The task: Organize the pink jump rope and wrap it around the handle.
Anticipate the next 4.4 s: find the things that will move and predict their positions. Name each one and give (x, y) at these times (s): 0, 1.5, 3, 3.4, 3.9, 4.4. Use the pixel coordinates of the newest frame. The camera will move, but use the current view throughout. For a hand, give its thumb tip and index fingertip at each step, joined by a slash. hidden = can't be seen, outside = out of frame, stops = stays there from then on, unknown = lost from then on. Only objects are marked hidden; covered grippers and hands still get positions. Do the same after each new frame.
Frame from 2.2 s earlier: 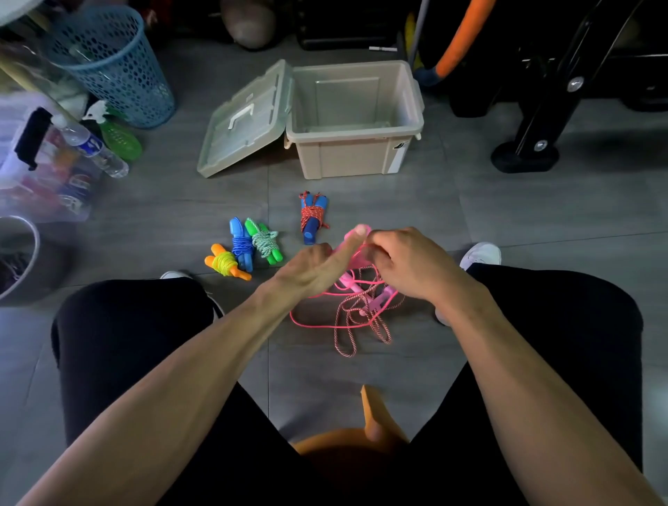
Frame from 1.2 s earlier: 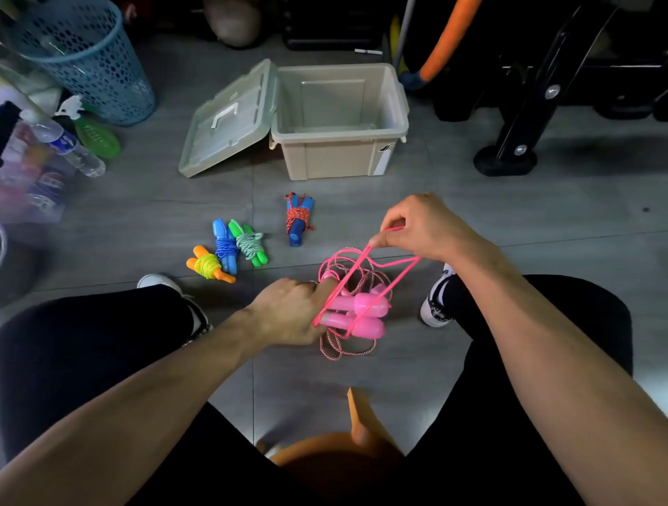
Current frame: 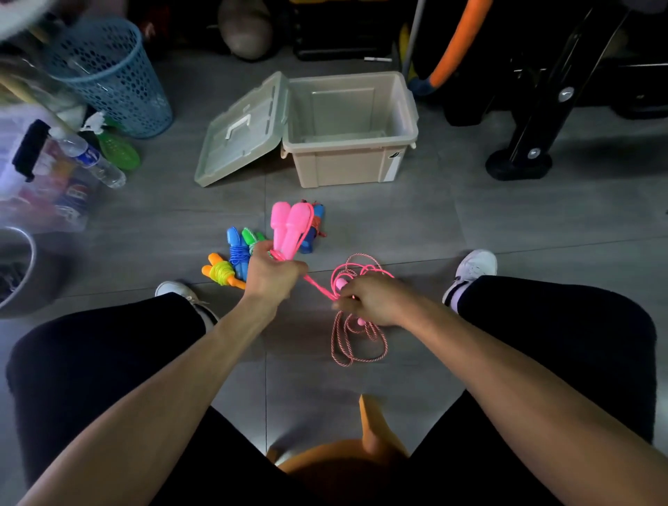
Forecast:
jump rope with solid neon pink cord: (288, 238) (318, 250) (304, 248) (345, 317) (319, 259) (353, 309)
left hand: (303, 268)/(288, 256) (327, 277)/(323, 257) (313, 272)/(308, 273) (321, 319)/(331, 300) (319, 286)/(316, 276) (323, 305)/(335, 286)
right hand: (333, 305)/(353, 315) (364, 272)/(370, 286) (350, 295)/(363, 307) (365, 278)/(373, 278) (377, 281)/(384, 293) (368, 281)/(377, 280)

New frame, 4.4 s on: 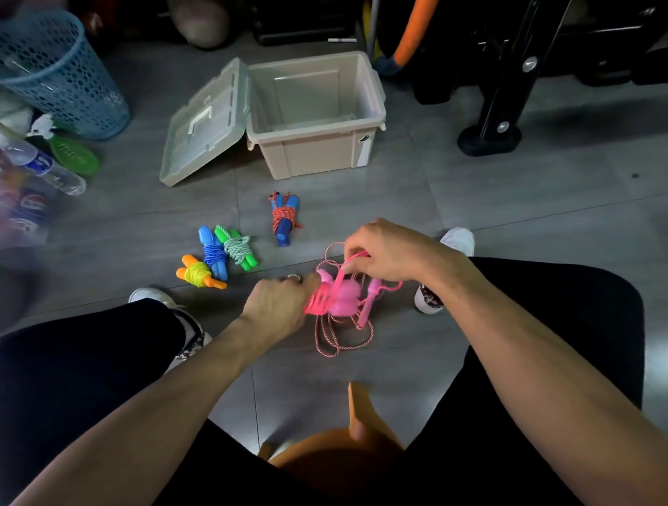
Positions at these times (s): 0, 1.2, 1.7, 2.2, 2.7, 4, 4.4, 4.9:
jump rope with solid neon pink cord: (329, 298) (332, 304) (282, 243) (309, 288) (331, 301) (322, 242) (309, 237) (307, 241)
left hand: (299, 297)/(310, 278) (312, 297)/(322, 278) (303, 264)/(294, 268) (283, 291)/(284, 276) (316, 304)/(321, 284) (322, 269)/(306, 249) (307, 266)/(291, 242) (311, 269)/(290, 235)
right hand: (339, 269)/(349, 267) (341, 266)/(352, 263) (340, 268)/(352, 280) (311, 288)/(336, 295) (353, 261)/(359, 267) (334, 226)/(340, 220) (321, 241)/(326, 231) (326, 237)/(331, 237)

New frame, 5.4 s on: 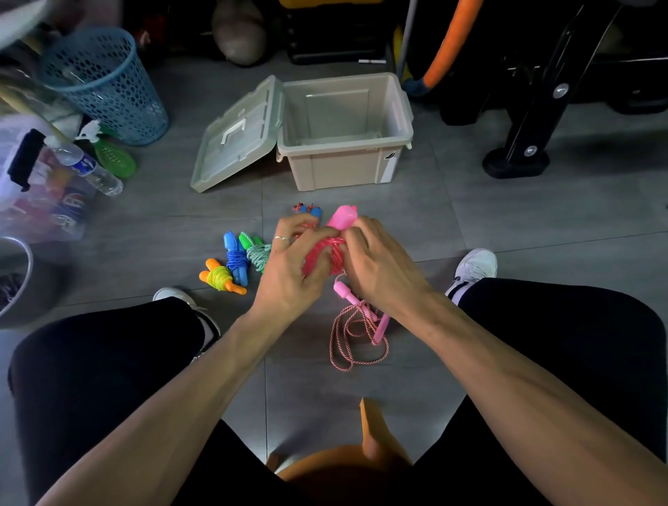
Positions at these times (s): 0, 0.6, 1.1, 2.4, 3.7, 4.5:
jump rope with solid neon pink cord: (329, 250) (331, 255) (334, 269) (336, 265) (341, 270) (336, 264)
left hand: (324, 252)/(333, 232) (322, 248)/(321, 241) (325, 262)/(320, 250) (318, 240)/(323, 238) (321, 245)/(331, 240) (318, 255)/(330, 258)
right hand: (357, 267)/(351, 251) (346, 243)/(332, 239) (344, 251)/(339, 265) (348, 240)/(344, 228) (354, 239)/(350, 234) (331, 252)/(336, 240)

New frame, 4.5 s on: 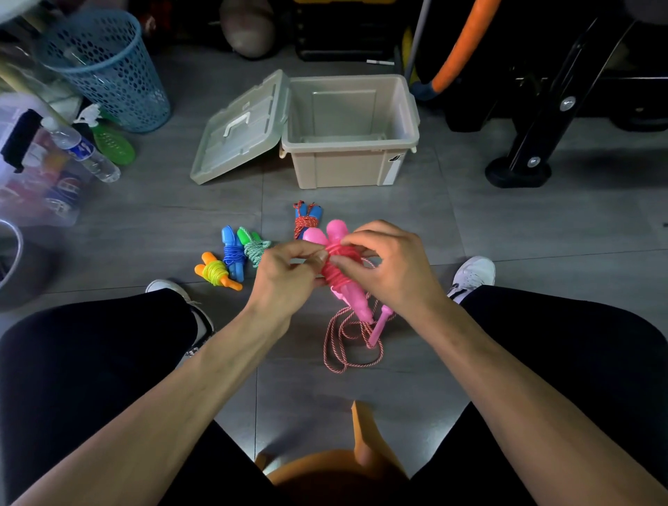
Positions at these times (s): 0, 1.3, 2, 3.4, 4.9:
jump rope with solid neon pink cord: (339, 266) (322, 264) (319, 254) (304, 271) (282, 236)
pink jump rope with striped braided cord: (357, 335) (357, 335) (357, 335) (357, 335) (354, 300)
left hand: (320, 256)/(334, 259) (318, 230)/(306, 231) (312, 223)/(296, 221) (310, 248)/(299, 254) (297, 273)/(300, 271)
right hand: (335, 254)/(340, 241) (340, 250)/(344, 246) (341, 250)/(349, 269) (326, 279)/(340, 288) (359, 302)/(361, 309)

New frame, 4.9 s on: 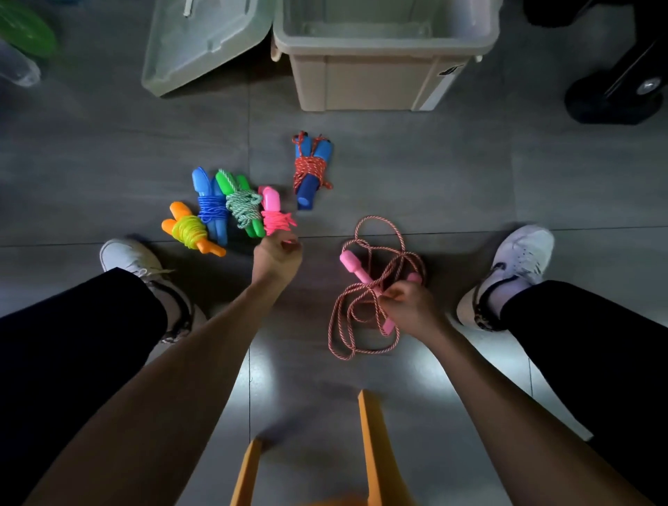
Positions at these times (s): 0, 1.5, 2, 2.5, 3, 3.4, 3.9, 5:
jump rope with solid neon pink cord: (274, 218) outside stops
pink jump rope with striped braided cord: (374, 292) (398, 341) (388, 401) (363, 386) (371, 411) (365, 399) (368, 397) (381, 411)
left hand: (297, 247)/(301, 243) (386, 350)/(383, 320) (263, 373)/(303, 346) (166, 232)/(172, 233) (340, 359)/(354, 326) (264, 315)/(266, 315) (235, 312)/(245, 287) (338, 342)/(349, 327)
right hand: (380, 295)/(381, 302) (389, 323)/(397, 306) (406, 350)/(409, 287) (406, 340)/(414, 375) (365, 348)/(371, 364) (415, 336)/(423, 364) (417, 344)/(432, 370) (397, 339)/(409, 359)

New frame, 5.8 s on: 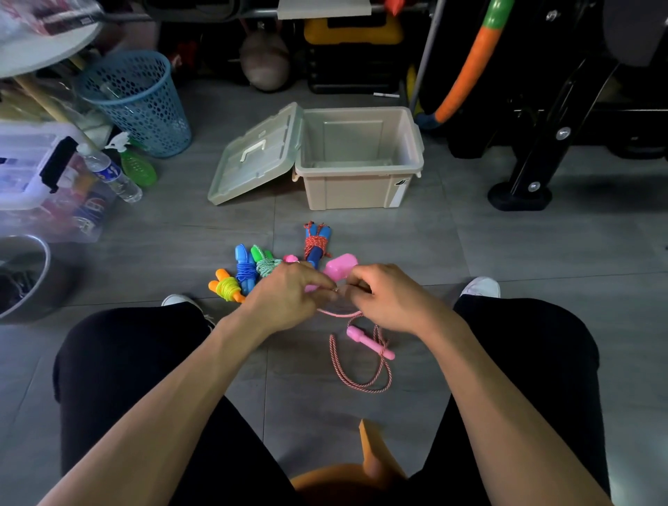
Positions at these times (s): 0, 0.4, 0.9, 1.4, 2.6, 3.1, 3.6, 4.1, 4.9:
pink jump rope with striped braided cord: (353, 318) (331, 316) (329, 318) (330, 318) (331, 313) (329, 310) (324, 310) (324, 303) (337, 304)
left hand: (329, 293)/(336, 290) (315, 288)/(315, 275) (297, 289)/(297, 281) (284, 285)/(284, 283) (327, 298)/(321, 286) (316, 294)/(311, 277) (305, 293)/(299, 279) (288, 288)/(288, 279) (339, 286)/(343, 282)
right hand: (344, 286)/(354, 299) (354, 269)/(362, 283) (355, 268)/(361, 279) (354, 268)/(362, 279) (350, 275)/(363, 288) (358, 269)/(370, 280) (358, 270)/(367, 280) (360, 269)/(368, 282) (352, 278)/(362, 291)

